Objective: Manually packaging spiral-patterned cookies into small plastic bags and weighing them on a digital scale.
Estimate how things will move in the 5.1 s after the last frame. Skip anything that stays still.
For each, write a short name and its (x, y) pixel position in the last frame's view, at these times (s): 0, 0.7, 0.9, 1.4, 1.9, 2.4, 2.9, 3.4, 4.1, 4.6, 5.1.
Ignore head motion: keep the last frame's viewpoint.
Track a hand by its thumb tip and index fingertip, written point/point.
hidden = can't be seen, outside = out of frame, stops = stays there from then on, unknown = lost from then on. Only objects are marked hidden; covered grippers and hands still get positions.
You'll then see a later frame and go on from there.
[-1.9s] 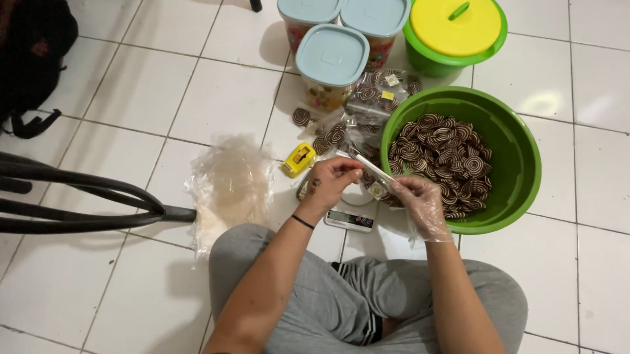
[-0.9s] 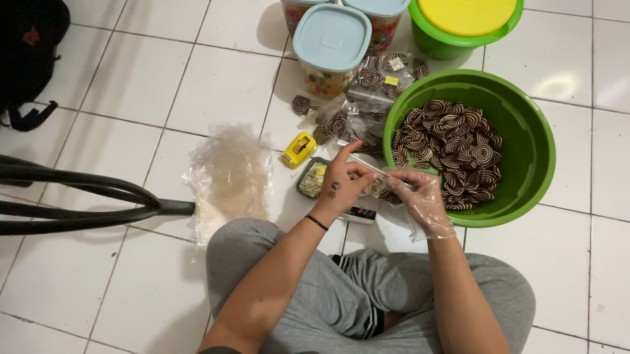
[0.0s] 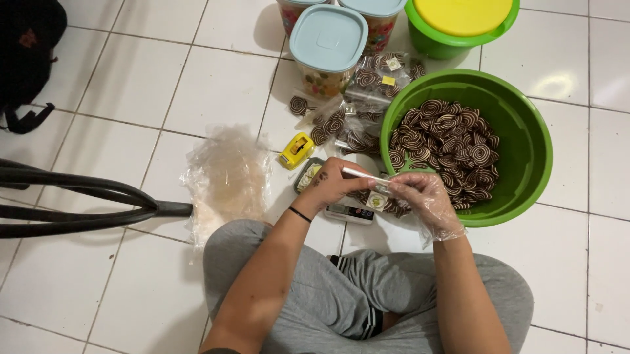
labelled clear bag of spiral cookies: (377, 199) (371, 190) (371, 195) (369, 206) (367, 203) (365, 209) (362, 205) (356, 195) (343, 208) (319, 131) (322, 112)
left hand: (373, 182)/(371, 181) (366, 171)/(367, 172) (372, 180)/(373, 179) (367, 189)/(371, 191) (361, 182)/(365, 186) (364, 190)/(366, 194) (352, 182)/(352, 188) (339, 174)/(340, 180) (327, 189)/(326, 192) (283, 126)/(278, 123) (284, 124)/(277, 119)
right hand: (392, 188)/(391, 185) (376, 182)/(378, 176) (374, 188)/(374, 184) (374, 197)/(371, 197) (382, 202)/(380, 203) (367, 202)/(367, 204) (382, 202)/(378, 205) (396, 198)/(394, 199) (343, 208)/(342, 205) (311, 128)/(306, 121) (316, 121)/(319, 117)

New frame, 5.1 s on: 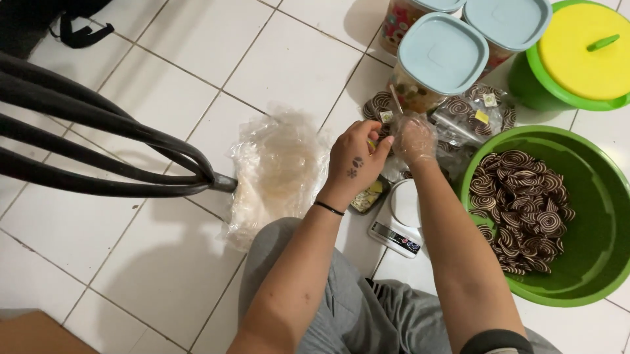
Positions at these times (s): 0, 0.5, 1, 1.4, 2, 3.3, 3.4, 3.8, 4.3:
labelled clear bag of spiral cookies: (390, 120) (386, 120) (379, 120) (349, 123) stops
yellow tape dispenser: (372, 146) (372, 146) (372, 146) (372, 146) (372, 146) (363, 155) stops
unlabelled clear plastic bag: hidden hidden hidden hidden (284, 186) (475, 229) (474, 229) (471, 233) (463, 213)
left hand: (390, 139)/(379, 129) (391, 139)/(377, 129) (373, 127)/(368, 123) (319, 147)/(319, 143) (263, 205)/(255, 191) (350, 171)/(349, 165) (355, 174)/(351, 169) (434, 163)/(416, 176) (446, 189)/(453, 193)
right hand: (395, 134)/(399, 130) (400, 140)/(403, 136) (394, 148)/(396, 142) (304, 198)/(306, 174) (285, 193)/(287, 191) (487, 236)/(490, 232) (484, 236)/(488, 231) (490, 247)/(493, 240) (473, 250)/(508, 213)

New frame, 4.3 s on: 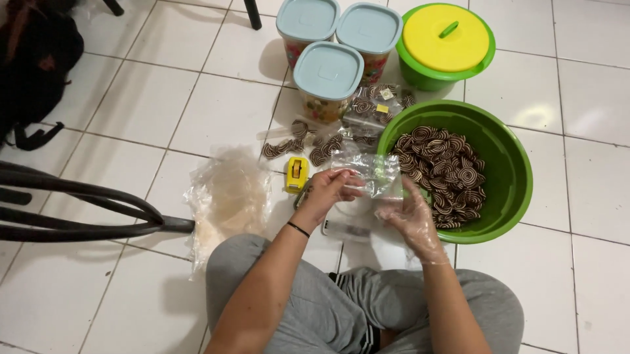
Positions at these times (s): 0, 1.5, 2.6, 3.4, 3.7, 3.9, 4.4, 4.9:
unlabelled clear plastic bag: (364, 187) (364, 222) (361, 245) (363, 250) (372, 224) (374, 214) (378, 210) (374, 217)
left hand: (346, 172)/(354, 173) (372, 201)/(356, 209) (362, 215)/(361, 225) (369, 221)/(361, 235) (375, 227)/(364, 241) (381, 239)/(363, 254) (371, 220)/(368, 209) (363, 187)/(367, 190)
right hand: (378, 213)/(398, 176) (362, 221)/(377, 228) (364, 225)/(379, 239) (369, 229)/(365, 217) (372, 227)/(366, 212) (372, 211)/(379, 200) (360, 210)/(362, 189) (360, 228)/(353, 202)

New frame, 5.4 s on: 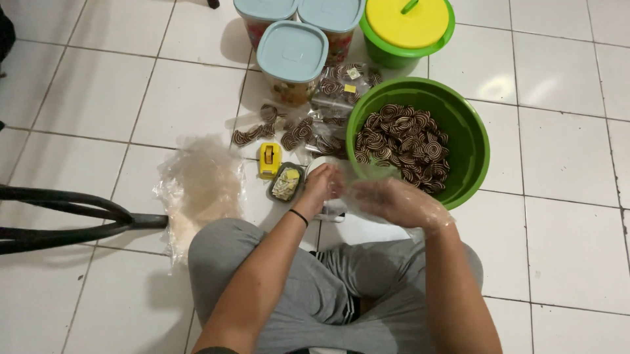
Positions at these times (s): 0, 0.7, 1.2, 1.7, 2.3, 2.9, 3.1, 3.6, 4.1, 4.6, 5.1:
unlabelled clear plastic bag: (362, 189) (361, 170) (347, 181) (340, 179) (346, 181) (345, 182) (346, 184) (348, 185) (350, 187) (348, 178) (354, 177)
handful of spiral cookies: hidden hidden hidden hidden hidden (427, 157) (387, 174) (385, 172) (373, 177) (335, 191) (343, 195)
left hand: (330, 166)/(339, 170) (317, 163)/(327, 164) (316, 168)/(322, 169) (315, 168)/(322, 165) (322, 168)/(325, 166) (321, 170)/(327, 170) (324, 171)/(330, 172) (328, 171)/(333, 172) (329, 170)/(335, 171) (323, 163)/(330, 167) (337, 157)/(345, 168)
right hand: (371, 217)/(354, 192) (394, 168)/(409, 149) (375, 172)/(371, 166) (384, 200)/(402, 178) (397, 188)/(397, 183) (409, 168)/(417, 149) (377, 186)/(378, 164) (381, 193)/(374, 163) (362, 190)/(364, 149) (365, 171)/(386, 138) (373, 159)/(371, 158)

